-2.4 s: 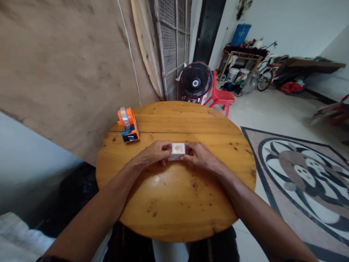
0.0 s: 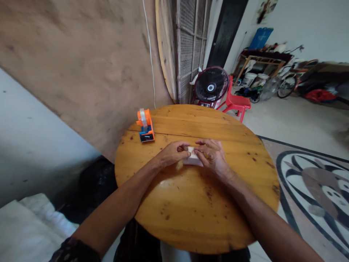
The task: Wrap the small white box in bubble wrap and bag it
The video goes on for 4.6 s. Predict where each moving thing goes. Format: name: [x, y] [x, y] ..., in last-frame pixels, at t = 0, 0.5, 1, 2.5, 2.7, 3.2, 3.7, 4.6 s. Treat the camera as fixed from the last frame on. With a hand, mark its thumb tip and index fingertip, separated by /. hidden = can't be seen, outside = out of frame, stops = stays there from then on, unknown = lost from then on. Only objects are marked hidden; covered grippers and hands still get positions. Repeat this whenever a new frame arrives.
small white box with red logo: [192, 154] [191, 155] [194, 155] [194, 155] [193, 155] [194, 157] [197, 161] [197, 169]
pink bubble wrap sheet: [192, 158] [191, 159] [194, 159] [194, 159] [193, 159] [193, 160] [196, 162] [200, 160]
small strip of clear tape: hidden hidden hidden hidden hidden hidden [200, 148] [215, 142]
left hand: [190, 154]/[191, 148] [191, 155]/[193, 148] [191, 159]/[189, 145] [188, 162]/[193, 144] [186, 162]/[191, 143] [190, 157]/[190, 143] [196, 163]/[194, 154] [197, 172]/[200, 147]
right hand: [196, 151]/[193, 151] [196, 152]/[193, 154] [200, 157]/[199, 142] [196, 158]/[195, 147] [194, 156]/[194, 151] [198, 148]/[196, 151] [200, 146]/[199, 149] [216, 136]/[214, 140]

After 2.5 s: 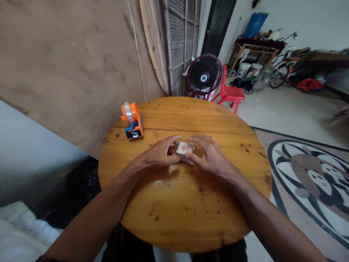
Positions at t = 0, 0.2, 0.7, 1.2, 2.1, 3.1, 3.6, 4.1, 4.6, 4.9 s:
small white box with red logo: [184, 151] [183, 150] [183, 152] [188, 157] [187, 166] [180, 163] stops
small strip of clear tape: hidden hidden hidden [190, 142] [206, 135] [209, 132] hidden hidden hidden hidden
left hand: [178, 158]/[183, 138] [177, 158]/[181, 137] [180, 153]/[181, 137] [186, 158]/[185, 149] [187, 169]/[191, 141] [178, 145]/[175, 150] [186, 145]/[182, 150] [173, 135]/[171, 147] stops
right hand: [187, 153]/[186, 141] [185, 152]/[185, 146] [188, 143]/[187, 145] [190, 141]/[190, 143] [207, 129]/[205, 133] [206, 129]/[209, 133] [184, 150]/[188, 149] [205, 141]/[207, 146] [192, 138]/[194, 133] [200, 129]/[200, 139]

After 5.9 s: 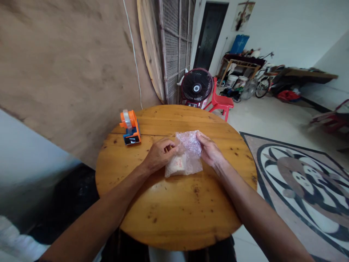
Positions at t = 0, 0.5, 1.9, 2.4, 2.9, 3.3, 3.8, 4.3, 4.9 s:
pink bubble wrap sheet: [185, 154] [179, 152] [180, 153] [181, 153] [181, 154] [178, 156] [172, 155] [178, 160] [177, 163]
left hand: [178, 149]/[176, 151] [162, 138]/[159, 142] [165, 144]/[169, 143] [175, 148]/[180, 150] [175, 141]/[182, 142] [173, 140]/[183, 153] [171, 137]/[185, 144] [165, 132]/[179, 140] [171, 175]/[188, 148]
right hand: [196, 133]/[195, 135] [199, 132]/[199, 134] [199, 134]/[202, 138] [199, 134]/[201, 138] [202, 132]/[204, 131] [193, 148]/[185, 149] [180, 162]/[170, 153] [196, 152]/[190, 173] [182, 175]/[172, 155]

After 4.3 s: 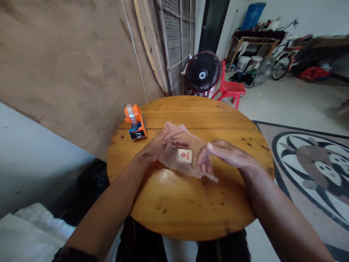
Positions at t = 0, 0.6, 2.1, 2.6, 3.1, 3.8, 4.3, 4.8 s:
pink bubble wrap sheet: [184, 153] [183, 156] [181, 156] [183, 153] [188, 163] [188, 160] stops
left hand: [169, 124]/[186, 132] [177, 169]/[195, 140] [189, 170]/[195, 147] [181, 149]/[179, 145] [184, 149]/[183, 149] [182, 148]/[182, 143] [182, 149]/[182, 142] [187, 154]/[186, 145]
right hand: [204, 145]/[198, 166] [189, 168]/[178, 148] [186, 152]/[179, 143] [191, 143]/[192, 133] [195, 144]/[191, 138] [199, 142]/[200, 140] [188, 150]/[192, 142] [189, 148]/[195, 142]

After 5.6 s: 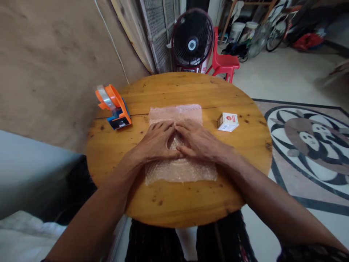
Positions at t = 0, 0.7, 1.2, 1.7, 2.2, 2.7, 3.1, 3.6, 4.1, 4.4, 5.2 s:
pink bubble wrap sheet: [178, 145] [182, 147] [189, 149] [175, 168] [178, 167] [185, 164] [184, 163] [185, 152] [187, 152] [184, 150] [174, 160]
left hand: [182, 155]/[181, 127] [175, 159]/[175, 130] [183, 179]/[182, 145] [183, 182]/[187, 148] [181, 179]/[173, 161] [182, 183]/[183, 148] [183, 184]/[182, 146] [184, 185]/[182, 146] [179, 140]/[183, 133] [187, 151]/[182, 129] [186, 161]/[183, 133]
right hand: [180, 145]/[175, 129] [199, 151]/[192, 132] [199, 151]/[194, 133] [189, 168]/[183, 156] [204, 172]/[200, 151] [194, 148]/[199, 142] [197, 146]/[193, 143] [182, 132]/[183, 127] [184, 132]/[184, 126] [185, 129]/[186, 123] [217, 124]/[216, 108]

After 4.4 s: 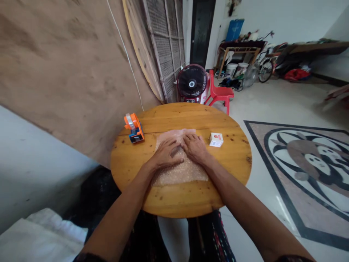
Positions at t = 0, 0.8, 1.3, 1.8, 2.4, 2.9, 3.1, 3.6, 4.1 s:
small white box with red logo: [216, 140] [213, 135] [210, 132] [176, 146] [176, 150] stops
pink bubble wrap sheet: [179, 157] [172, 162] stops
left hand: [183, 161]/[181, 144] [182, 167]/[181, 147] [182, 168]/[181, 147] [181, 167]/[181, 141] [168, 157]/[175, 137] [173, 158]/[176, 137] [173, 158]/[176, 137] [174, 158]/[177, 138] [174, 158]/[178, 139]
right hand: [182, 144]/[184, 139] [205, 140]/[204, 129] [206, 135]/[207, 130] [173, 149]/[173, 144] [174, 158]/[172, 145] [176, 157]/[173, 143] [178, 156]/[175, 147] stops

